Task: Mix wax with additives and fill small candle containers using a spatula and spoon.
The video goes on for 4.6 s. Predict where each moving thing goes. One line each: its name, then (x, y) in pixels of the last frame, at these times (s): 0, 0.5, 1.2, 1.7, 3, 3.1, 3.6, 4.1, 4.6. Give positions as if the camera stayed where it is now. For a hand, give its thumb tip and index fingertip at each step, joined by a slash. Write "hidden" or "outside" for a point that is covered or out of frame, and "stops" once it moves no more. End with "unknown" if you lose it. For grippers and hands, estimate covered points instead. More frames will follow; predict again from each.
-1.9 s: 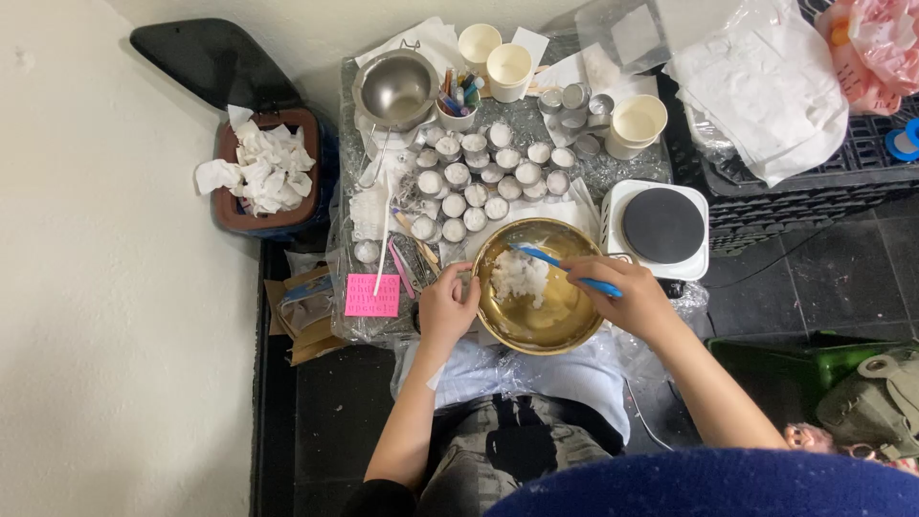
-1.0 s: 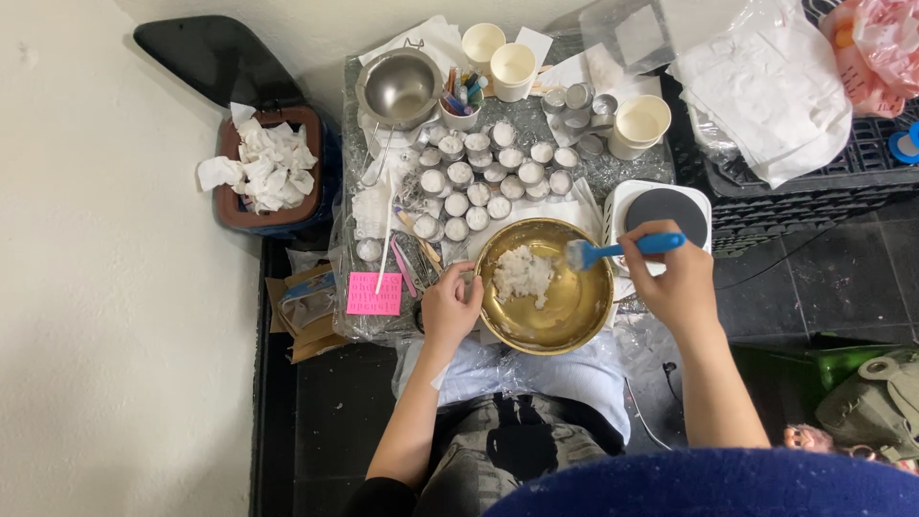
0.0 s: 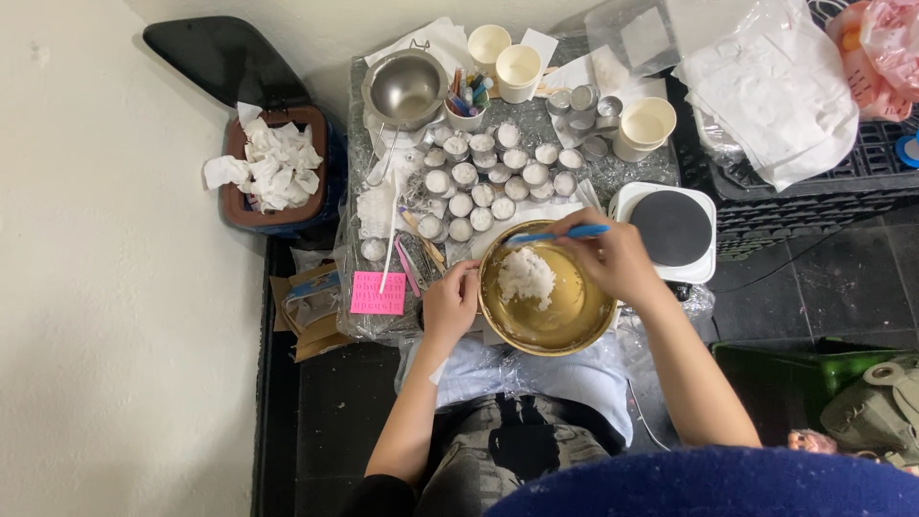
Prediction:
blue silicone spatula: (554, 236) (555, 241) (543, 271) (547, 293) (654, 290) (649, 288) (647, 296) (645, 295) (634, 301)
small thin metal spoon: hidden hidden hidden hidden hidden hidden hidden (423, 273) (509, 283)
left hand: (473, 271)/(478, 265) (478, 274)/(479, 267) (478, 274)/(477, 266) (480, 276)/(480, 266) (481, 294)/(473, 282) (472, 291)/(473, 283) (447, 285)/(438, 281) (423, 289)/(415, 288) (500, 294)/(497, 301)
right hand: (560, 242)/(561, 229) (557, 243)/(561, 233) (545, 274)/(544, 269) (560, 300)/(553, 300) (704, 279)/(693, 284) (696, 282)/(687, 286) (698, 301)/(686, 307) (702, 303)/(683, 309) (688, 309)/(669, 319)

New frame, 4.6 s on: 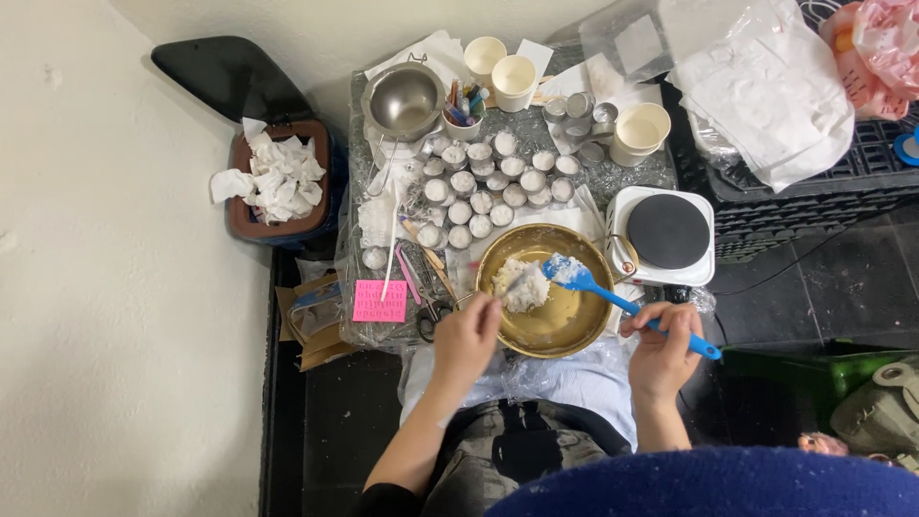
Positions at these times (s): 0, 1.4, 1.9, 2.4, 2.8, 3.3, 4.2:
blue silicone spatula: (630, 307) (606, 325) (605, 327) (613, 323) (630, 323) (628, 332) (616, 309)
small thin metal spoon: (507, 292) (530, 310) (529, 301) (539, 308) (525, 293) (521, 295) (544, 311)
left hand: (498, 303)/(495, 309) (532, 321)/(536, 322) (518, 315)/(521, 317) (527, 325)/(530, 324) (515, 311)/(520, 313) (513, 311)/(517, 313) (535, 332)/(538, 328)
right hand: (683, 314)/(665, 325) (650, 331)/(632, 347) (650, 336)/(631, 351) (670, 333)/(647, 347) (688, 334)/(665, 347) (691, 346)/(668, 358) (676, 307)/(655, 320)

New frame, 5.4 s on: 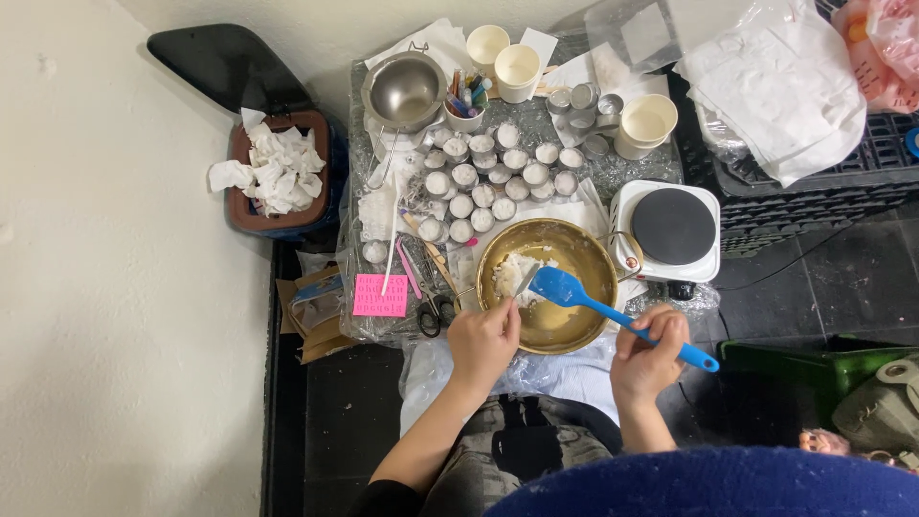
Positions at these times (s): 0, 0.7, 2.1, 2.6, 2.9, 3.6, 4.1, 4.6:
blue silicone spatula: (622, 319) (576, 317) (620, 242) (605, 249) (602, 241) (588, 226) (611, 256) (607, 265)
small thin metal spoon: (521, 289) (431, 280) (428, 281) (428, 281) (428, 281) (428, 281) (428, 281) hidden
left hand: (515, 304)/(515, 303) (433, 279)/(431, 280) (473, 306)/(471, 288) (471, 298)/(470, 286) (469, 300)/(470, 284) (467, 289)/(467, 276) (465, 286)/(465, 275) (461, 271)/(457, 261)
right hand: (680, 319)/(657, 335) (588, 325)/(583, 338) (636, 205)/(625, 229) (605, 218)/(604, 243) (607, 213)/(604, 229) (590, 209)/(589, 218) (621, 244)/(609, 257) (630, 250)/(614, 265)

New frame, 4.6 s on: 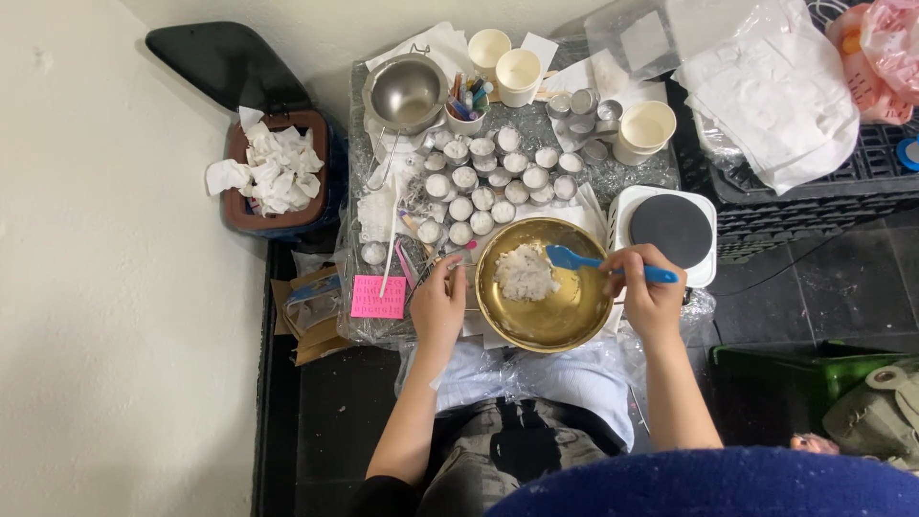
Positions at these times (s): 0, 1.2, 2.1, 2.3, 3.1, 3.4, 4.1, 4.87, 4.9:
blue silicone spatula: (609, 266) (572, 307) (607, 282) (605, 288) (593, 309) (582, 329) (599, 333) (570, 268) (565, 267)
left hand: (463, 270)/(459, 260) (477, 281)/(468, 266) (479, 285)/(469, 272) (477, 282)/(467, 271) (477, 280)/(467, 274) stops
right hand: (632, 251)/(616, 265) (595, 296)/(598, 316) (610, 292)/(609, 281) (596, 294)/(607, 287) (591, 288)/(590, 313) (600, 303)/(585, 333) (615, 324)/(603, 340) (574, 244)/(570, 272) (575, 239)/(570, 269)

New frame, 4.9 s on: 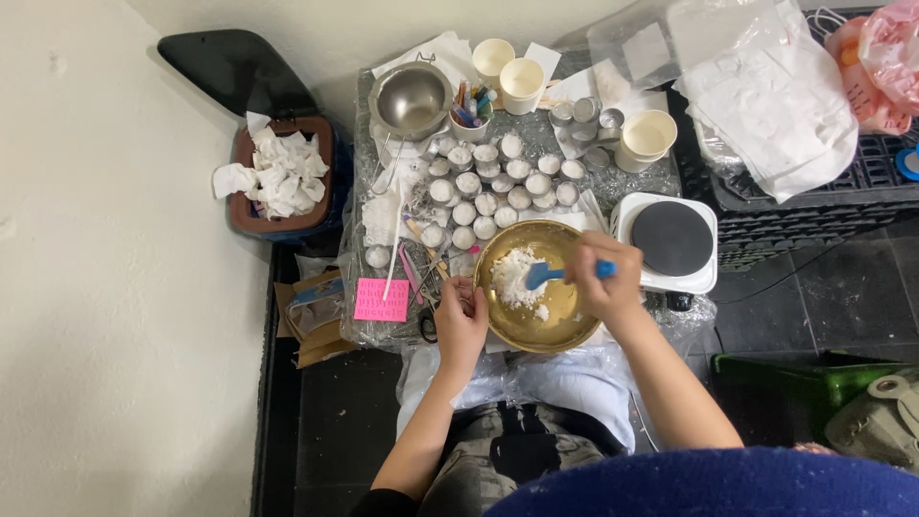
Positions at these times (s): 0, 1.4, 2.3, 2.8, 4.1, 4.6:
blue silicone spatula: (569, 273) (569, 255) (569, 276) (526, 265) (554, 278) (584, 303)
right hand: (579, 246)/(574, 275) (562, 232)/(566, 256) (586, 243)/(575, 278) (512, 237)/(522, 259) (567, 250)/(566, 279) (580, 285)/(585, 296)

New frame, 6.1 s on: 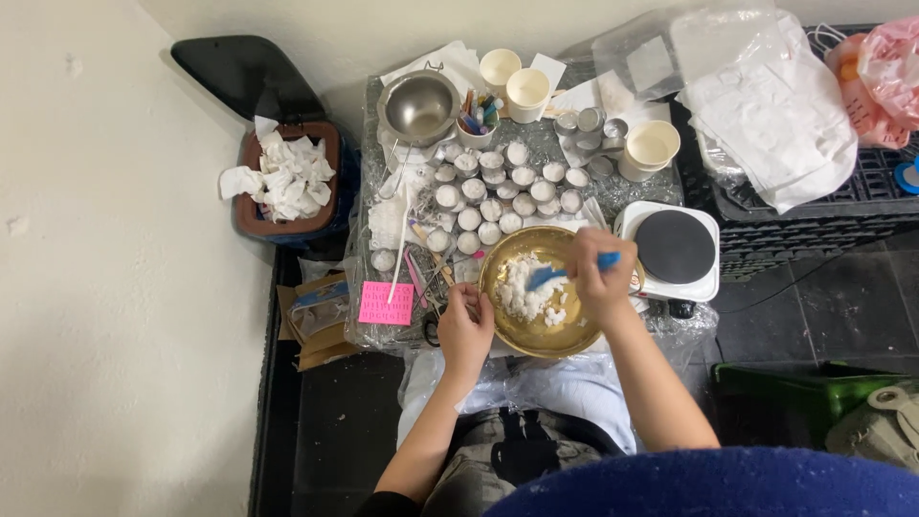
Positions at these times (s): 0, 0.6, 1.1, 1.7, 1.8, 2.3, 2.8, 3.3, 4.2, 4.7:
blue silicone spatula: (573, 269) (600, 284) (609, 303) (627, 306) (637, 303) (632, 305) (576, 339) (613, 321) (619, 320) (597, 322)
right hand: (574, 242)/(569, 271) (617, 261)/(604, 289) (630, 294)/(615, 313) (649, 291)/(626, 312) (665, 282)/(646, 307) (663, 287)/(641, 311) (584, 332)/(573, 337) (626, 299)/(614, 326) (636, 310)/(619, 323) (608, 311)/(602, 326)

